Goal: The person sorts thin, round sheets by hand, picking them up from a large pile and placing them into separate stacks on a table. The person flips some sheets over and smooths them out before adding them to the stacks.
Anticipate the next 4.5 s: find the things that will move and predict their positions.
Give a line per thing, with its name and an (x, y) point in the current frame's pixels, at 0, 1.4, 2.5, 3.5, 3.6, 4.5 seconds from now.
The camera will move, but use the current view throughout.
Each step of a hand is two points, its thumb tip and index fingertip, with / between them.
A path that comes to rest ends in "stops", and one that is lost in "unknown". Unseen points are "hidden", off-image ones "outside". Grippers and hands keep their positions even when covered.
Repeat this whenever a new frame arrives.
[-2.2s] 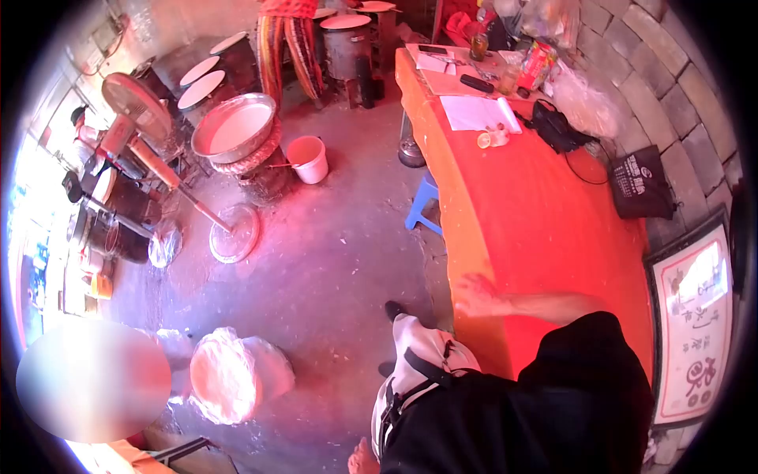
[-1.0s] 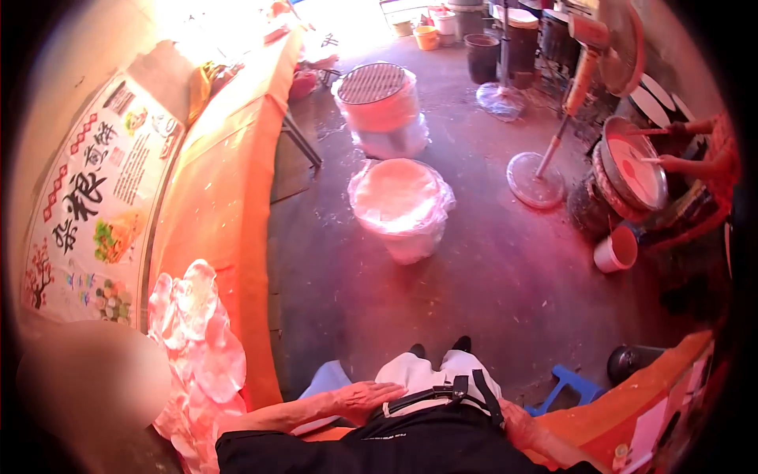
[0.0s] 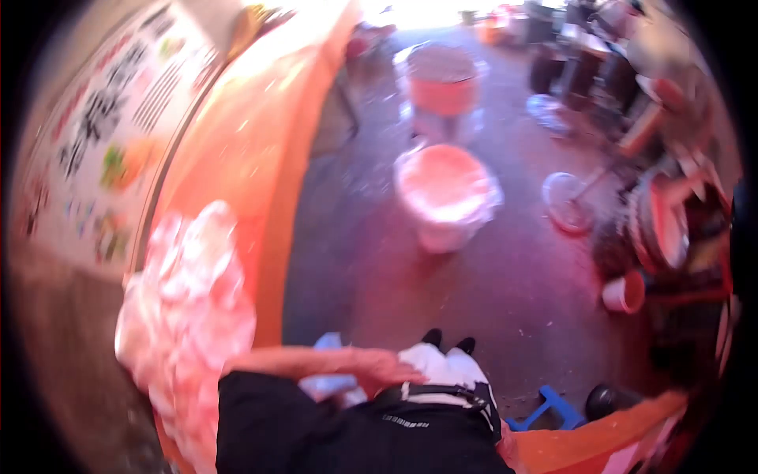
thin round pale sheet: hidden (222, 319) (195, 262) (198, 257) (198, 261) (155, 215)
left hand: (377, 395)/(427, 378) (218, 355)/(218, 356) (190, 295)/(193, 293) (212, 297)/(212, 296) (205, 296)/(207, 294) (206, 316)/(213, 315)
right hand: (486, 428)/(487, 404) (220, 265)/(217, 262) (195, 257)/(193, 249) (204, 278)/(203, 275) (197, 256)/(196, 254) (133, 183)/(135, 178)

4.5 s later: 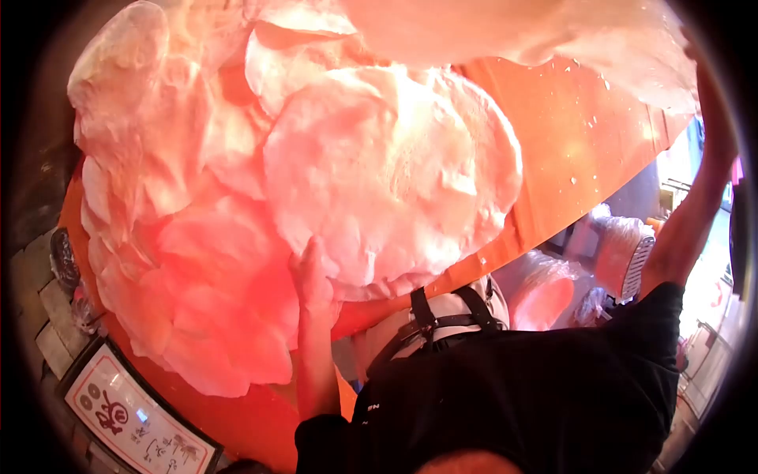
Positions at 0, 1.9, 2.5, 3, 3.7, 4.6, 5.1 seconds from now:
thin round pale sheet: (521, 30) (640, 76) hidden hidden hidden hidden hidden
thin round pale sheet: (371, 178) (310, 38) hidden hidden hidden hidden hidden
thin round pale sheet: hidden hidden (441, 137) (447, 133) (432, 130) (603, 130) (421, 166)
thin round pale sheet: hidden hidden hidden hidden hidden (396, 171) (375, 232)
left hand: (317, 239)/(324, 235) (166, 61)/(172, 53) (361, 206)/(373, 184) (385, 201)/(386, 186) (383, 196)/(386, 196) (340, 205)/(343, 200) (306, 273)/(306, 264)

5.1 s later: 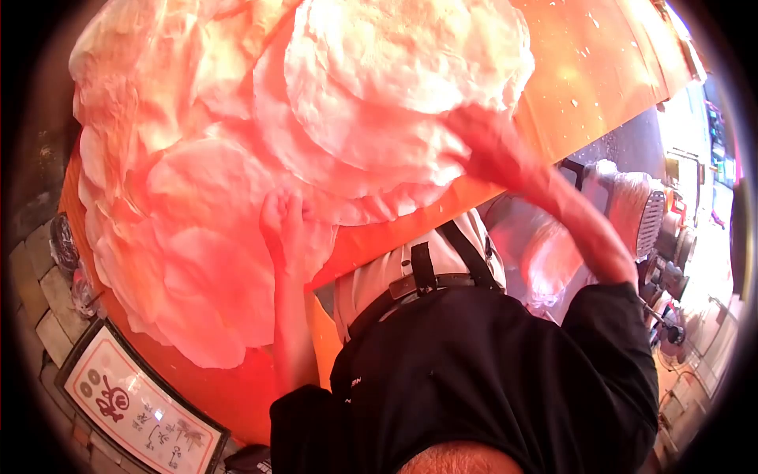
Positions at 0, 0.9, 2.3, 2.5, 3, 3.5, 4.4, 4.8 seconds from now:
thin round pale sheet: hidden hidden (264, 196) (272, 196) (394, 75) (548, 19) outside (478, 0)
thin round pale sheet: hidden hidden hidden hidden hidden (332, 134) (348, 102) (360, 133)
left hand: (296, 190)/(296, 185) (285, 249)/(263, 239) (317, 241)/(307, 227) (343, 241)/(329, 241) (347, 235)/(310, 206) (345, 178)/(307, 154) (380, 205)/(364, 173) (419, 297)/(387, 247)
right hand: (449, 152)/(442, 121) (399, 235)/(386, 232) (309, 191)/(322, 179) (297, 194)/(299, 177) (508, 27)/outside (586, 19)/(579, 5) (510, 52)/(510, 60) (409, 81)/(374, 83)

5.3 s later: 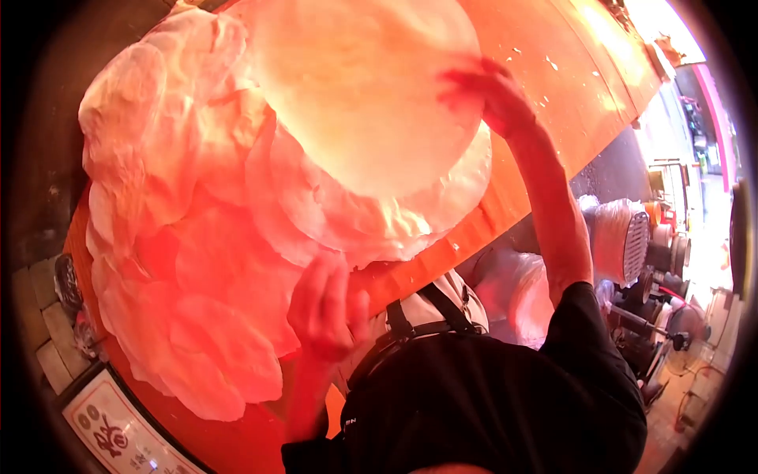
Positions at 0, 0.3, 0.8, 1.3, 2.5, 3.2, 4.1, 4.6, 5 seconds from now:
thin round pale sheet: (367, 89) (382, 129) (458, 44) (384, 103) (384, 103) hidden hidden hidden hidden
thin round pale sheet: hidden hidden (225, 266) (199, 304) (219, 281) (227, 299) (391, 85) (421, 110) hidden
thin round pale sheet: hidden hidden hidden hidden hidden hidden (199, 283) (210, 142) (361, 150)
left hand: (361, 289)/(343, 262) (325, 276)/(307, 258) (309, 279)/(298, 262) (198, 349)/(202, 345) (267, 304)/(252, 285) (240, 357)/(205, 343) (161, 333)/(124, 324) (51, 149)/(58, 128) (301, 213)/(305, 213)
right hand: (458, 77)/(444, 62) (460, 99)/(455, 88) outside (322, 225)/(327, 234) (250, 287)/(251, 268) (247, 299)/(233, 287) (432, 135)/(401, 119) (402, 222)/(399, 189) (427, 195)/(435, 180)

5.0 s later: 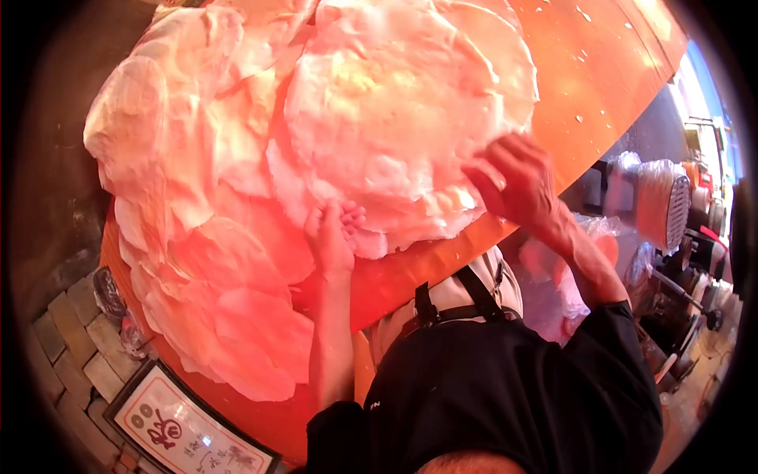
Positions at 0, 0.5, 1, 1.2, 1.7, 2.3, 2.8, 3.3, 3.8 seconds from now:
thin round pale sheet: hidden (196, 155) (175, 160) (182, 186) (269, 195) (451, 101) hidden hidden hidden
thin round pale sheet: hidden hidden hidden hidden hidden (162, 178) (390, 108) (387, 92) (387, 92)
thin round pale sheet: hidden hidden hidden hidden hidden (263, 7) (263, 7) (257, 11) outside
left hand: (333, 200)/(338, 198) (240, 187)/(224, 179) (166, 187)/(166, 189) (205, 224)/(204, 215) (259, 244)/(268, 242) (105, 163)/(111, 145) (417, 186)/(415, 162) (274, 61)/(260, 50) (194, 0)/(189, 10)
right hand: (470, 175)/(478, 157) (420, 132)/(412, 91) (396, 124)/(394, 85) (318, 128)/(314, 147) (295, 206)/(294, 153) (530, 76)/(551, 52) (465, 85)/(475, 41) (441, 104)/(453, 64) (443, 104)/(455, 65)

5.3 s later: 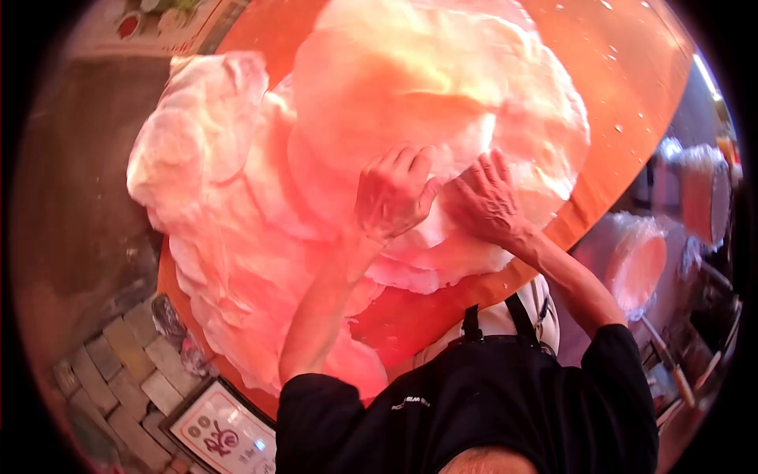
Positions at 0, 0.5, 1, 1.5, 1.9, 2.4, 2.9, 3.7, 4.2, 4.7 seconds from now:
thin round pale sheet: (272, 172) (279, 174) (180, 202) (383, 212) (379, 230) (375, 212) (371, 226) (581, 8) hidden hidden
left hand: (428, 166)/(419, 156) (258, 187)/(257, 181) (127, 193)/(122, 169) (297, 249)/(290, 231) (352, 272)/(367, 254) (371, 261)/(370, 255) (387, 261)/(382, 260) (382, 281)/(376, 278) (365, 300)/(343, 290) (371, 295)/(351, 288)
right hand: (456, 207)/(454, 175) (450, 204)/(453, 176) (451, 204)/(453, 177) (537, 187)/(538, 178) (396, 292)/(388, 257) (395, 272)/(398, 260) (402, 256)/(400, 252) unknown

